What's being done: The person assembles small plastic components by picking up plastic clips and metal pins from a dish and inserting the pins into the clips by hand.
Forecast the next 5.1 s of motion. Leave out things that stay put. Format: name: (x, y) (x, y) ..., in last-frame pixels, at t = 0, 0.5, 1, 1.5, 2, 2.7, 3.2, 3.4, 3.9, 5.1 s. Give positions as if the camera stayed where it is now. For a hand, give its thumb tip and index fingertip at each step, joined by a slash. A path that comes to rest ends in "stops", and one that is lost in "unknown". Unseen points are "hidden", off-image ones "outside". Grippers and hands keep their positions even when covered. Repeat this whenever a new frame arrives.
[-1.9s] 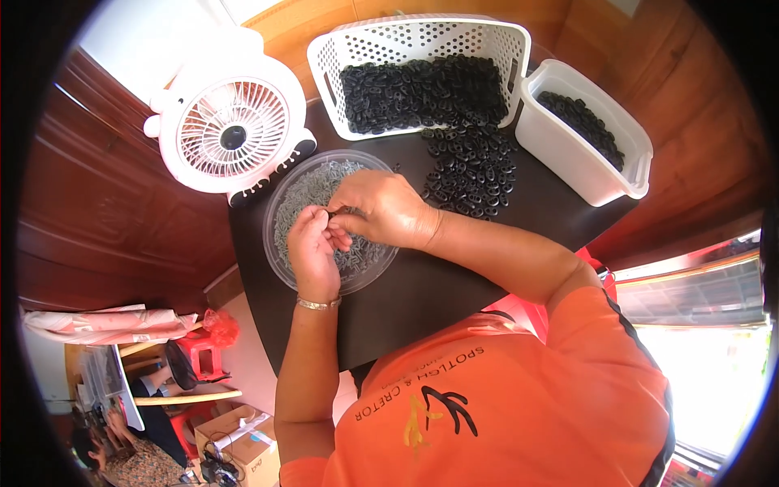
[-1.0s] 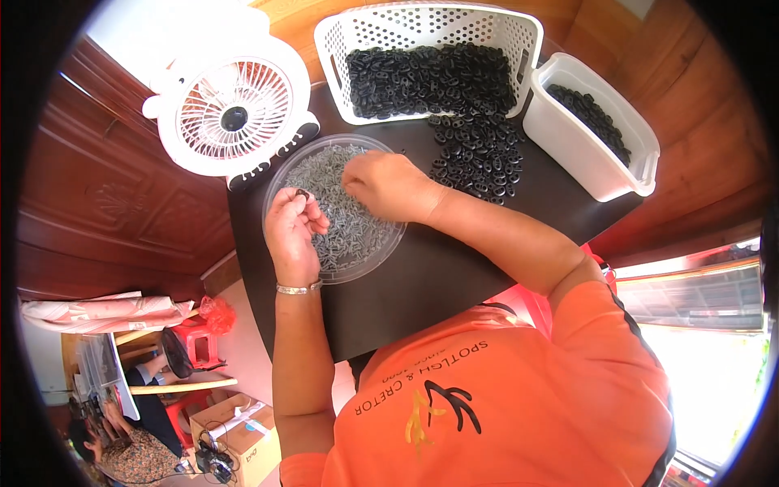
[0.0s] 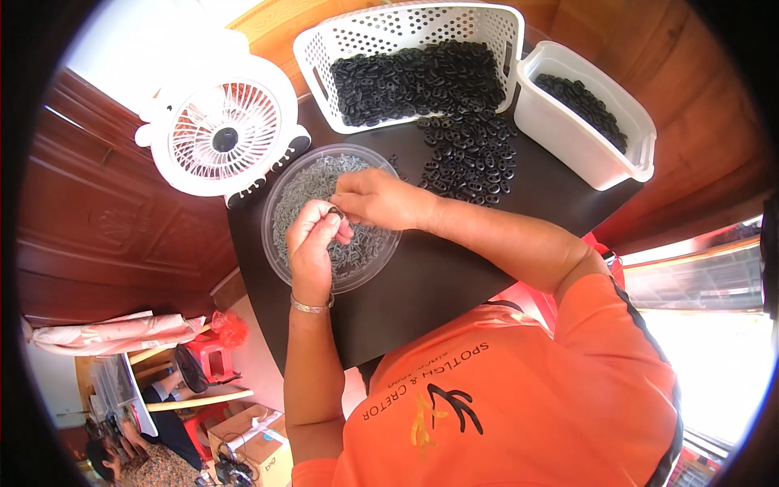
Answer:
black plastic clip piece: (336, 213) (324, 207) (323, 209) (329, 209) (325, 208) (331, 214) (318, 212) stops
left hand: (335, 217)/(342, 221) (320, 211)/(329, 214) (322, 213)/(329, 214) (326, 212)/(334, 214) (323, 211)/(331, 214) (328, 212)/(337, 218) (311, 213)/(320, 217) (308, 214)/(318, 216) (311, 215)/(320, 216) (304, 217)/(315, 219)
right hand: (337, 202)/(348, 210) (330, 196)/(330, 201) (338, 196)/(349, 198) (336, 198)/(346, 198) (339, 191)/(346, 188) (335, 205)/(345, 202) (409, 120)/(413, 116) (423, 115)/(420, 110) (421, 157)/(420, 152) (369, 179)/(367, 172)

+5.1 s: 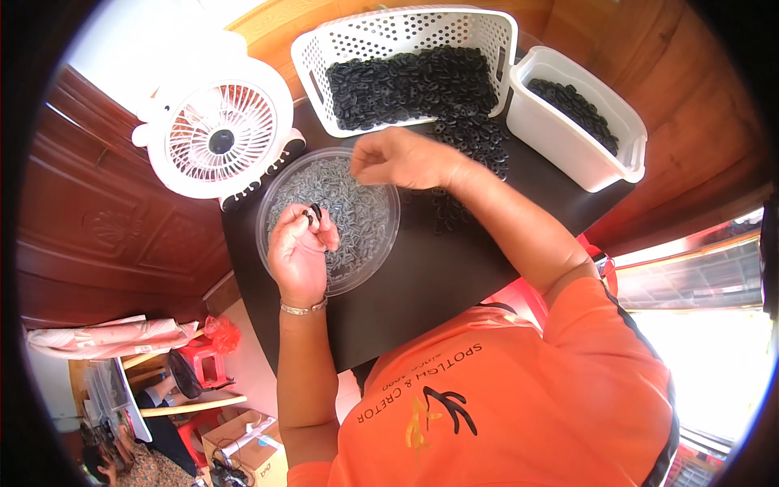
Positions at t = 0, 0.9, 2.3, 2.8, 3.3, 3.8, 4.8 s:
left hand: (299, 219)/(310, 221) (315, 216)/(325, 222) (314, 215)/(324, 217) (317, 213)/(324, 217) (319, 215)/(325, 217) (317, 214)/(324, 217) (315, 208)/(329, 211)
right hand: (364, 182)/(362, 175) (343, 222)/(344, 211) (341, 206)/(338, 197) (336, 194)/(330, 186) (334, 201)/(327, 194) (331, 212)/(322, 199) (334, 230)/(323, 208)

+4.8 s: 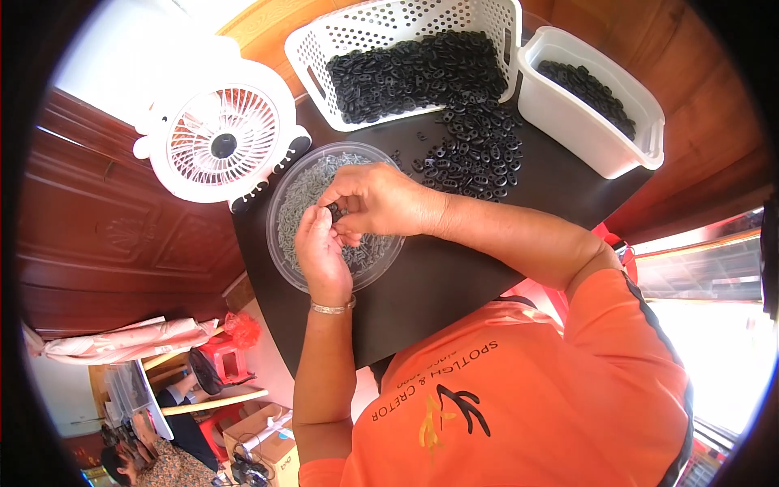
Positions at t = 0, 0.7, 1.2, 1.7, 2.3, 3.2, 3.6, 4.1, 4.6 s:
left hand: (322, 208)/(337, 209) (317, 210)/(334, 215) (319, 211)/(335, 216) (321, 210)/(334, 215) (317, 216)/(330, 234) (319, 204)/(332, 218) (321, 212)/(334, 226) (318, 211)/(331, 223) (314, 209)/(327, 218)
right hand: (343, 229)/(331, 207) (347, 225)/(326, 209) (343, 227)/(322, 211) (343, 228)/(328, 208) (344, 236)/(336, 220) (340, 220)/(334, 214) (461, 34)/(466, 21) (419, 122)/(417, 114) (420, 131)/(420, 127)

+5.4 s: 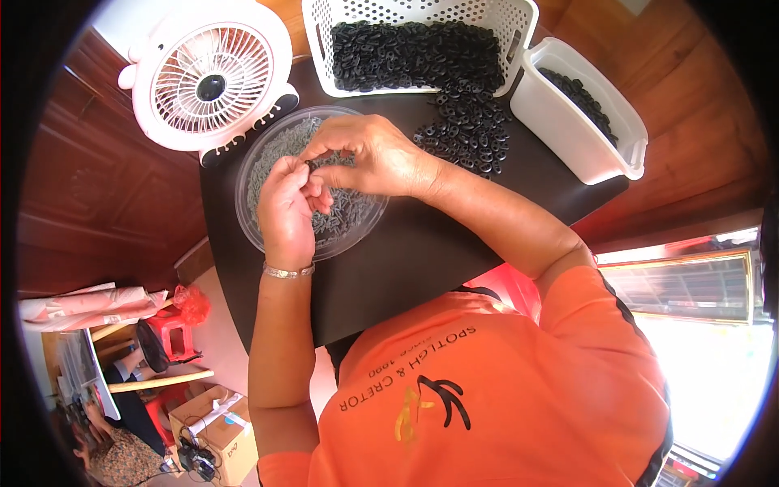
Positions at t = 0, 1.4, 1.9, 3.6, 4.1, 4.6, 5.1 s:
black plastic clip piece: (304, 166) (305, 169) (313, 169) (295, 168) (325, 178) (312, 170) (313, 170)
left hand: (297, 166)/(307, 169) (298, 169)/(307, 176) (309, 171)/(316, 181) (292, 170)/(298, 177) (314, 174)/(323, 183) (304, 171)/(314, 176) (307, 171)/(315, 177)
right hand: (323, 175)/(310, 157) (327, 156)/(337, 172) (330, 160)/(333, 166) (444, 100)/(440, 94) (329, 168)/(324, 164) (329, 152)/(317, 145) (328, 153)/(317, 148)

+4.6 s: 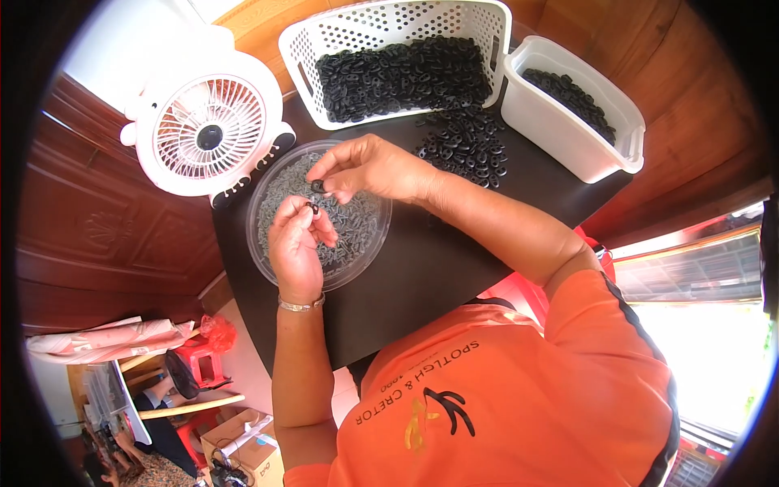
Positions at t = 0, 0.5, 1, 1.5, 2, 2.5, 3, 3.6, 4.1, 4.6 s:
black plastic clip piece: (318, 186) (317, 191) (313, 195) (313, 199) (317, 204) (317, 207) (320, 209) hidden hidden hidden
left hand: (305, 209)/(315, 213) (309, 208)/(317, 213) (309, 207)/(315, 212) (305, 207)/(312, 210) (302, 204)/(318, 208) (298, 206)/(316, 210) (303, 210)/(319, 218) (277, 209)/(295, 203) (284, 206)/(298, 205) (285, 206)/(299, 205)
right hand: (326, 188)/(315, 183) (326, 189)/(315, 186) (324, 195)/(315, 189) (322, 217)/(315, 198) (327, 223)/(311, 203) (322, 229)/(311, 202) (322, 227)/(315, 210) (431, 44)/(446, 28) (399, 150)/(399, 141) (396, 150)/(387, 146)

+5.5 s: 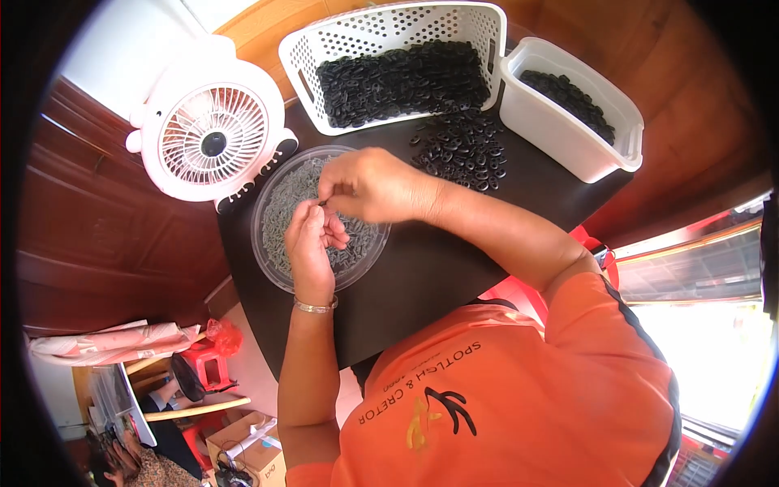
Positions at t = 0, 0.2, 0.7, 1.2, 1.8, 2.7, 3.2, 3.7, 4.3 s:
black plastic clip piece: (321, 202) (319, 209) (315, 211) (314, 205) (315, 208) (297, 212) (319, 211) (328, 215) (331, 216)
left hand: (313, 205)/(331, 206) (313, 209)/(328, 210) (300, 209)/(319, 208) (307, 208)/(325, 213) (305, 212)/(320, 212) (291, 214)/(301, 218) (315, 214)/(324, 220) (324, 216)/(331, 225) (326, 217)/(334, 224)
right hand: (339, 205)/(333, 195) (332, 212)/(330, 204) (332, 210)/(326, 207) (327, 207)/(321, 199) (327, 213)/(328, 202) (340, 202)/(339, 198) (321, 189)/(345, 209) (321, 206)/(346, 220) (322, 207)/(349, 217)

